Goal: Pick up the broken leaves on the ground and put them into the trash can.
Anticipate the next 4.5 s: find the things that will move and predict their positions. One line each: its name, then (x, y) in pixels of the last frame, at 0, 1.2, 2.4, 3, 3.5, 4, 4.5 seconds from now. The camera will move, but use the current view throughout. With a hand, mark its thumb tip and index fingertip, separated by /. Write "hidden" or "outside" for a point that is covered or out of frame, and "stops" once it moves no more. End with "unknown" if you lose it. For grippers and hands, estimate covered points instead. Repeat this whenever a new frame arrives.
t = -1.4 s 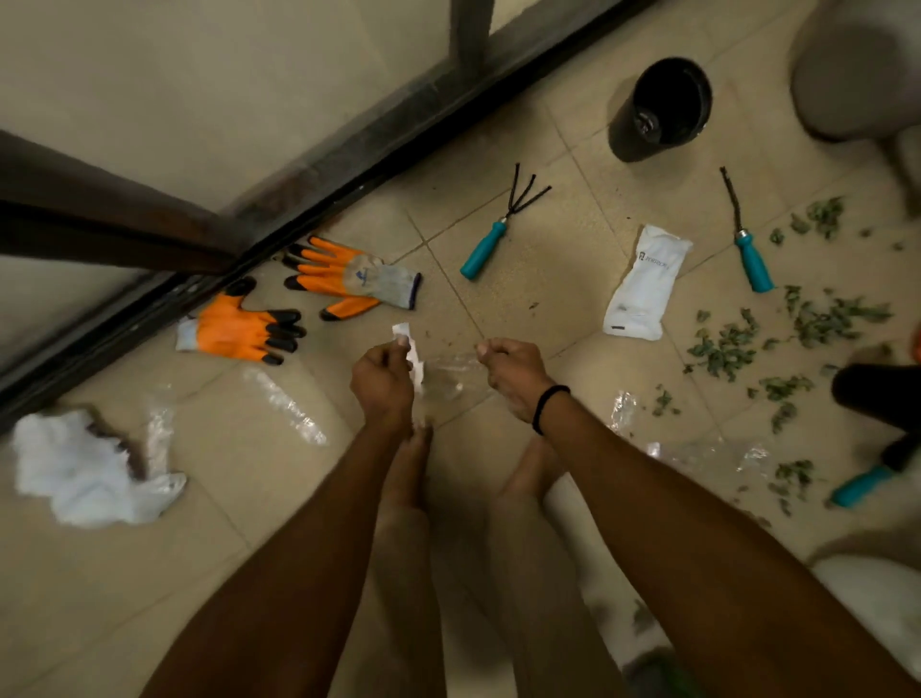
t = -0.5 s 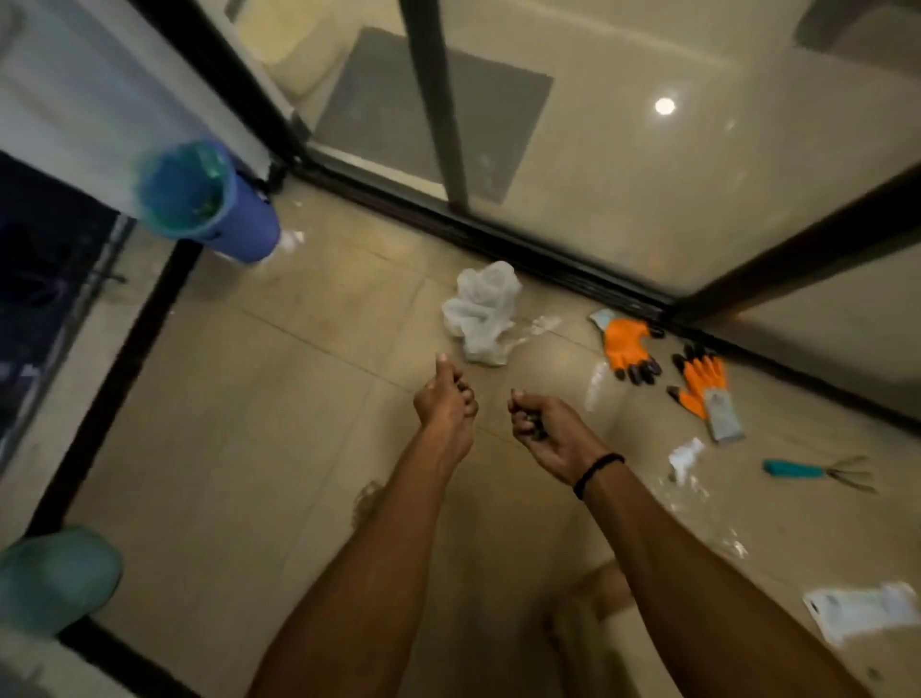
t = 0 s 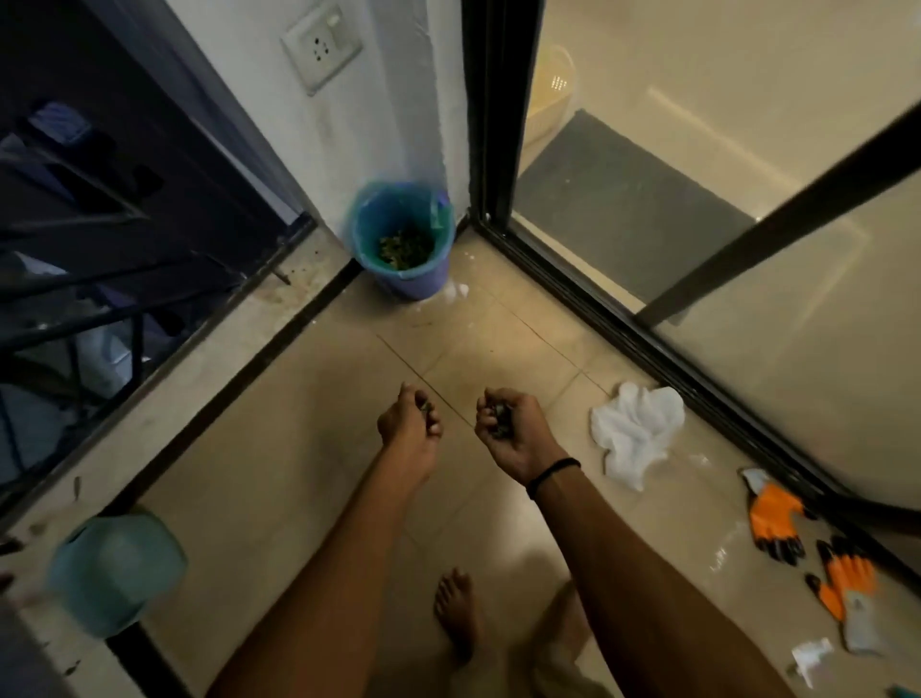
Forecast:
handful of dried leaf bits: (499, 419) (394, 214) hidden hidden hidden hidden hidden
left hand: (413, 386)/(427, 401) (353, 212)/(373, 228) outside outside outside outside outside
right hand: (485, 402)/(490, 399) (415, 239)/(411, 233) outside outside outside outside outside

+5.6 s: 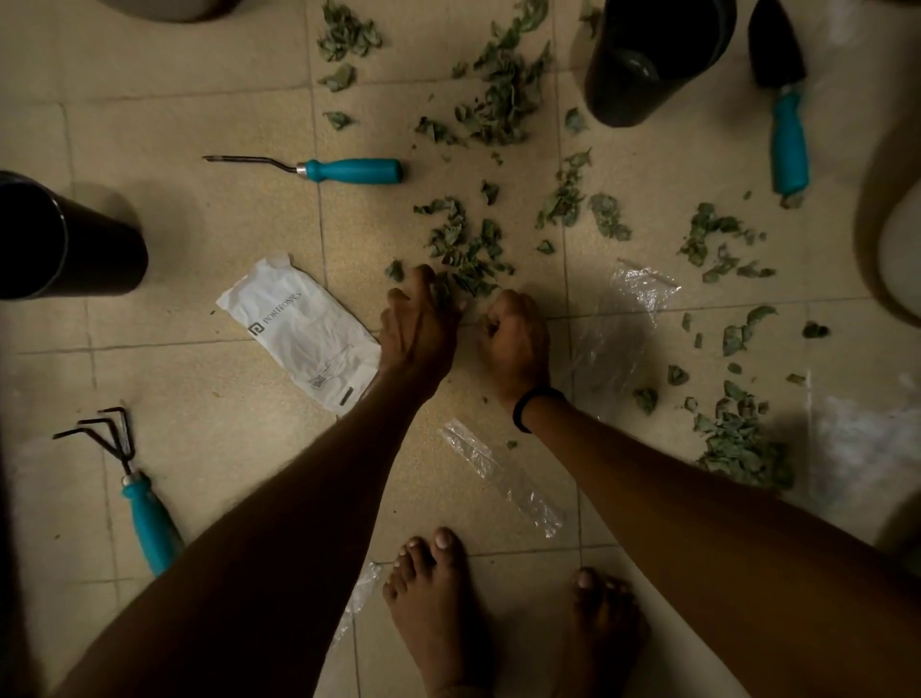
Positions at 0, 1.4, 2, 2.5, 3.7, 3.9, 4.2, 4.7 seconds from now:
small handful of broken leaves: (486, 319) (493, 274) (215, 562) hidden outside outside outside hidden
small handful of broken leaves: (442, 289) (437, 293) outside hidden outside outside outside hidden
left hand: (458, 297)/(438, 282) (443, 297)/(438, 298) (104, 609)/(161, 610) unknown
right hand: (491, 323)/(492, 317) (498, 273)/(491, 278) (199, 609)/(195, 593) unknown

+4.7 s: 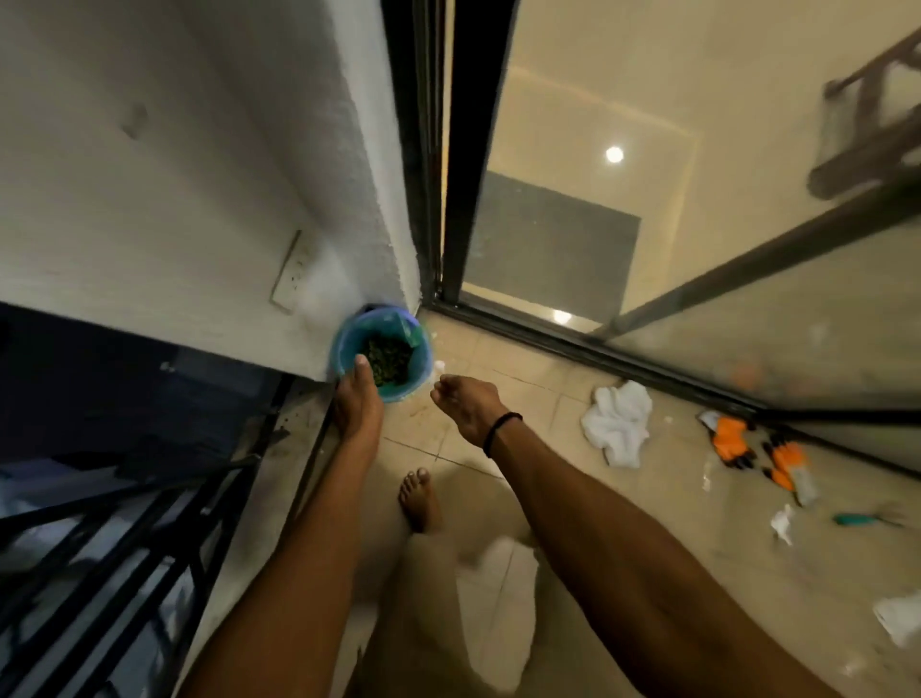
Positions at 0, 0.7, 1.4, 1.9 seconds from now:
left hand: (364, 358)/(380, 373) (867, 601)/(836, 564) outside outside
right hand: (445, 388)/(443, 384) outside outside outside

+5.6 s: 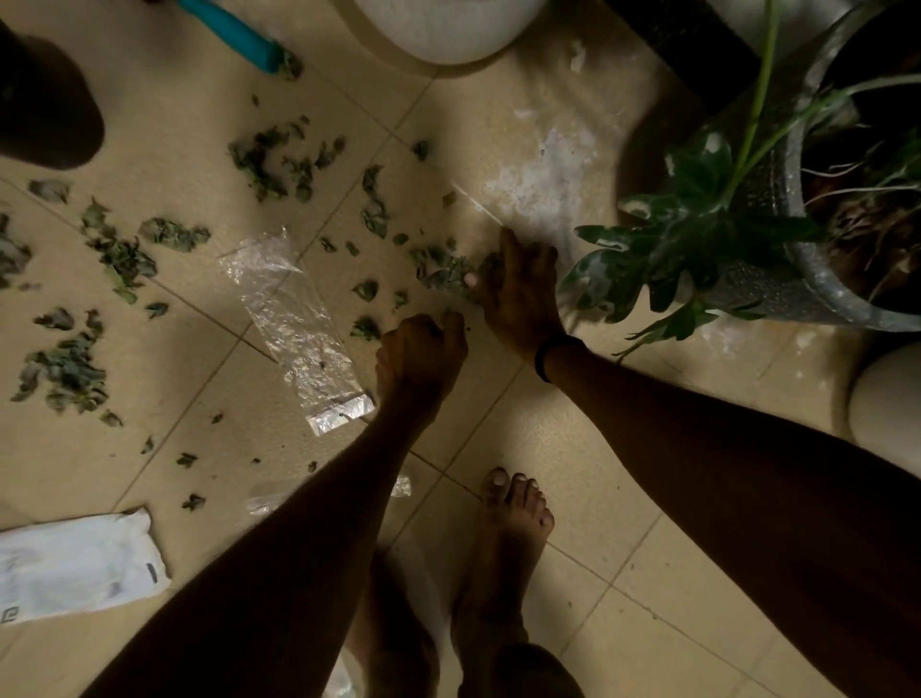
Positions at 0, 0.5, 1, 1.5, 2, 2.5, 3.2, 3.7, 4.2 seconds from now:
pile of broken green leaves: (449, 269) (490, 297) (494, 312) (508, 304) (494, 399) hidden hidden hidden hidden
left hand: (440, 306)/(440, 341) (446, 278)/(422, 258) (453, 307)/(441, 298) (438, 348)/(428, 349) (367, 406)/(365, 402) unknown
right hand: (481, 280)/(509, 244) (522, 314)/(526, 302) (495, 328)/(511, 298) (490, 324)/(483, 312) (502, 414)/(483, 427) unknown

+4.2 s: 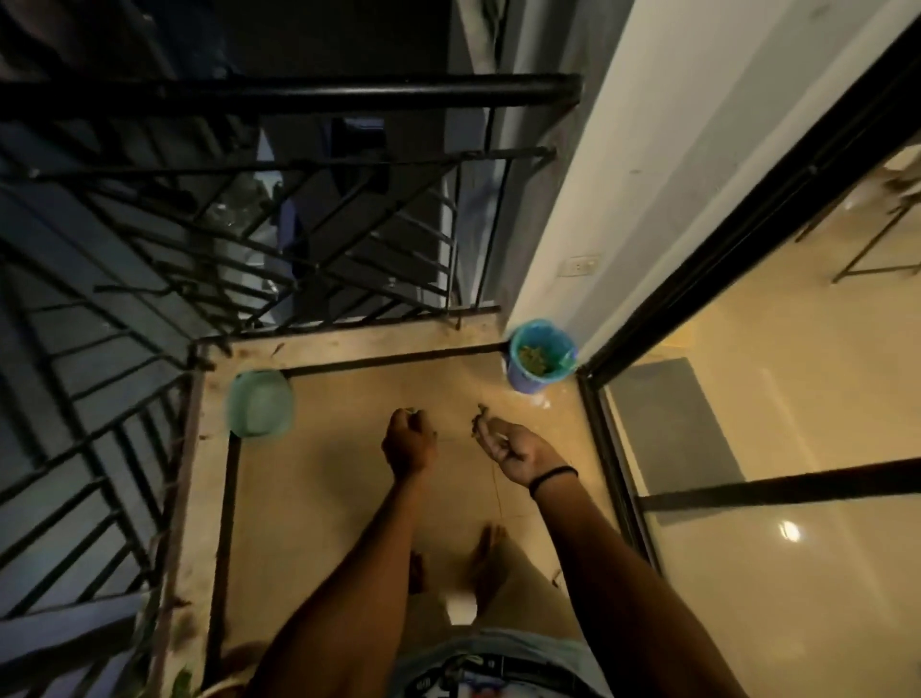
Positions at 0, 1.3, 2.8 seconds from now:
pile of broken green leaves: (482, 423) (543, 346) (570, 313)
left hand: (420, 411)/(424, 422) (540, 332)/(535, 335) (560, 322)/(551, 336)
right hand: (492, 426)/(487, 419) (552, 357)/(552, 353) (569, 366)/(561, 363)

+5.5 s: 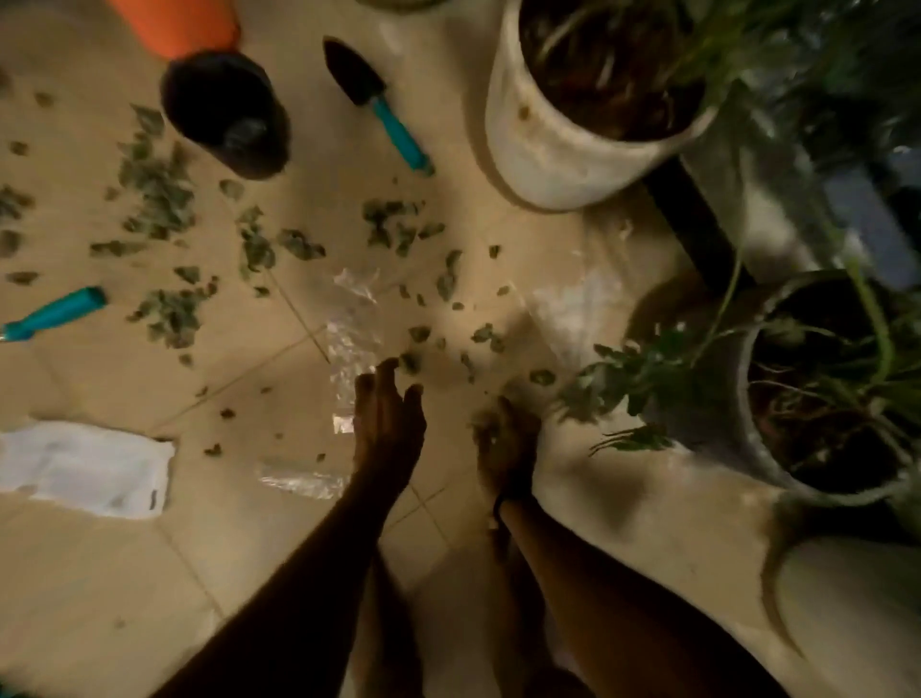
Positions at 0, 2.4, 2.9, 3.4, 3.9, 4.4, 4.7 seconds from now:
few green leaf scraps: (486, 422) (550, 385) (497, 293) (487, 294) (486, 328) (489, 307) (467, 325)
few green leaf scraps: (413, 350) hidden hidden hidden (446, 301) (422, 333) (416, 360)
left hand: (417, 387)/(397, 362) (478, 431)/(488, 405) (432, 366)/(436, 339) (429, 316)/(427, 273) (442, 355)/(451, 320) (419, 351)/(416, 320) (394, 348)/(409, 358)
right hand: (479, 427)/(501, 411) (552, 400)/(556, 388) (492, 295)/(492, 289) (482, 321)/(495, 247) (507, 351)/(488, 328) (493, 302)/(482, 306) (472, 329)/(462, 320)

